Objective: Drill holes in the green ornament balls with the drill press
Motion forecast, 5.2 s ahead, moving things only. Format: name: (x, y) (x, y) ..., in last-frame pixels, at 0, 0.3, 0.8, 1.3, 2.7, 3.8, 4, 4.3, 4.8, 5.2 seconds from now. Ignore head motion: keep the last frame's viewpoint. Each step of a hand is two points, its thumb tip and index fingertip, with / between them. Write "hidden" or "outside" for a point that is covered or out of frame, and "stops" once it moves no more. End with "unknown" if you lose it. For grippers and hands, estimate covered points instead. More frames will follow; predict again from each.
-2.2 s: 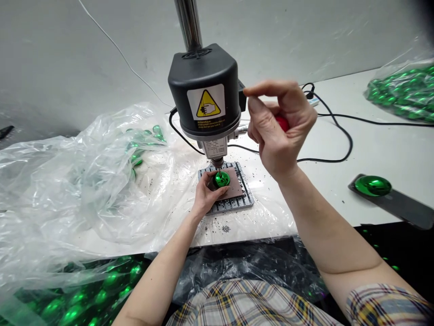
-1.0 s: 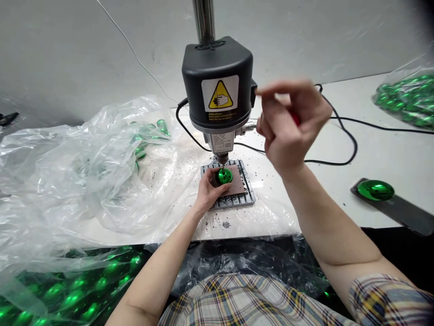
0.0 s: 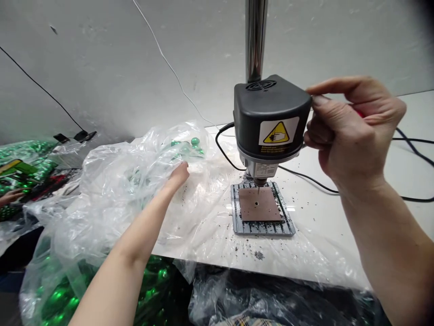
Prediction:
drill press lever with red knob: (354, 114) (352, 113) (363, 112) (358, 109) (361, 189) (355, 109) (354, 106) (350, 104) (345, 102) (345, 100)
green ornament ball: hidden (176, 163) (201, 178) (248, 195) (259, 197) (250, 280) hidden hidden hidden hidden
left hand: (196, 168)/(195, 169) (187, 171)/(184, 168) (211, 183)/(201, 172) (254, 199)/(244, 188) (267, 206)/(256, 187) (258, 303)/(265, 282) (261, 313)/(262, 283) (209, 189)/(210, 196) (203, 154)/(199, 146) (203, 161)/(200, 159)
right hand: (309, 101)/(310, 94) (311, 101)/(312, 93) (316, 97)/(315, 96) (326, 88)/(303, 91) (325, 171)/(338, 164) (313, 92)/(318, 90) (309, 88)/(313, 91) (311, 93)/(310, 91) (311, 97)/(308, 86) (311, 95)/(309, 87)

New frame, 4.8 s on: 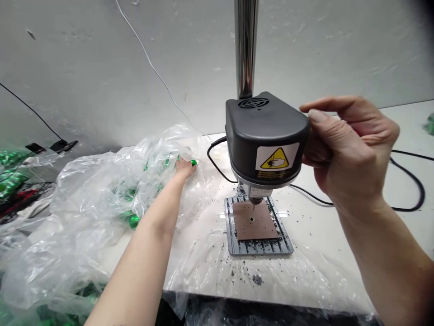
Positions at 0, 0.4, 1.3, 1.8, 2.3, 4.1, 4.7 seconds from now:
drill press lever with red knob: (347, 129) (347, 127) (358, 132) (365, 133) (364, 132) (375, 229) (372, 150)
green ornament ball: (192, 163) (190, 169) (197, 206) (245, 212) (251, 211) (256, 214) (248, 307)
left hand: (195, 166)/(190, 157) (195, 173)/(192, 171) (191, 202)/(192, 192) (252, 218)/(235, 205) (259, 219)/(244, 204) (264, 225)/(250, 207) outside/(264, 306)
right hand: (309, 121)/(306, 110) (309, 119)/(307, 111) (315, 115)/(313, 117) (330, 110)/(308, 115) (336, 106)/(306, 112) (328, 202)/(340, 208) (320, 125)/(320, 130)

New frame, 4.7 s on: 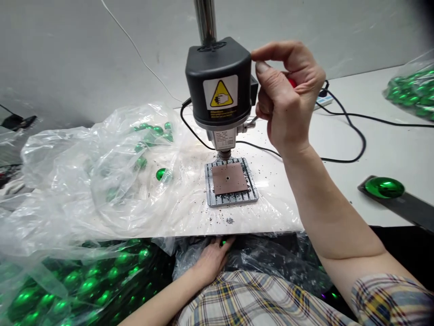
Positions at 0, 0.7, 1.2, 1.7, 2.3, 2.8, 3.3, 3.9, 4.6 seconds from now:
drill press lever with red knob: (290, 83) (289, 83) (290, 83) (291, 82) (290, 85) (290, 124) (285, 146) (292, 116) (283, 75)
green ornament ball: (162, 174) (160, 171) (188, 171) (217, 171) (227, 172) (228, 173) (228, 172) (227, 172) hidden
left hand: (229, 259)/(236, 240) (171, 171)/(166, 167) (183, 167)/(184, 159) (221, 174)/(214, 164) (235, 181)/(227, 166) (235, 181)/(226, 166) (235, 182)/(226, 166) (236, 179)/(226, 165) (233, 250)/(231, 240)
right hand: (254, 62)/(254, 67) (251, 67)/(252, 64) (255, 69)/(255, 64) (263, 52)/(254, 65) (260, 53)/(250, 65) (263, 102)/(259, 100) (262, 134)/(255, 127) (267, 99)/(261, 98) (245, 58)/(248, 59)

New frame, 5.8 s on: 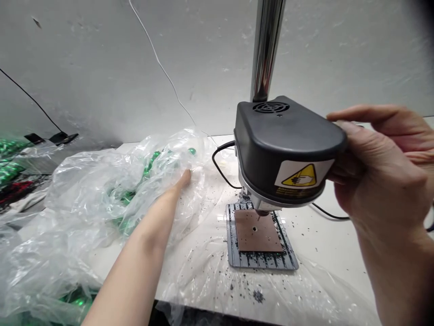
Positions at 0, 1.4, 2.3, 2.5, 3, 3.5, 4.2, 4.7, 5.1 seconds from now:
drill press lever with red knob: (387, 149) (410, 144) (416, 153) (416, 185) (410, 261) (395, 277) (419, 169) (419, 173) (422, 173)
green ornament ball: hidden (255, 219) (262, 225) (261, 224) (261, 224) (261, 225) hidden hidden hidden
left hand: (199, 167)/(197, 167) (262, 230)/(249, 213) (270, 237)/(257, 217) (270, 236)/(256, 216) (270, 238)/(255, 217) (270, 237)/(255, 216) outside/(269, 322) (174, 193)/(181, 189) unknown
right hand: (339, 130)/(338, 115) (361, 110)/(342, 119) (375, 115)/(344, 122) (356, 149)/(342, 147) (344, 223)/(363, 240) (344, 239)/(342, 249) (345, 141)/(357, 143) (347, 151)/(358, 142) (348, 153)/(361, 143)

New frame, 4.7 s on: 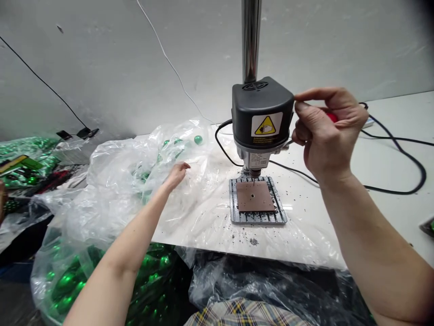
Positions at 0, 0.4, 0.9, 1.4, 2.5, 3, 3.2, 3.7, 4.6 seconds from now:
drill press lever with red knob: (330, 117) (329, 116) (332, 116) (331, 117) (335, 117) (335, 117) (337, 118) (334, 152) (328, 174)
green ornament ball: hidden hidden (185, 175) (191, 190) (245, 186) (254, 189) stops
right hand: (296, 110)/(297, 102) (296, 111)/(297, 101) (298, 109)/(298, 102) (297, 109)/(298, 105) (312, 99)/(296, 101) (310, 97)/(295, 100) (311, 98)/(297, 100) (301, 136)/(296, 139) (298, 159)/(294, 162)

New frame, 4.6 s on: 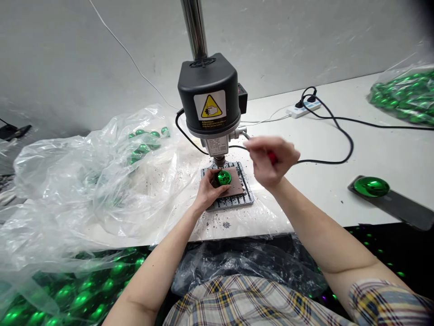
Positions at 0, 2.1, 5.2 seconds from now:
drill press lever with red knob: (271, 157) (264, 94) (266, 91)
left hand: (232, 186)/(221, 173) outside/(10, 139) (147, 159)/(153, 154)
right hand: (247, 145)/(242, 148) (234, 92)/(234, 81) (235, 89)/(236, 79)

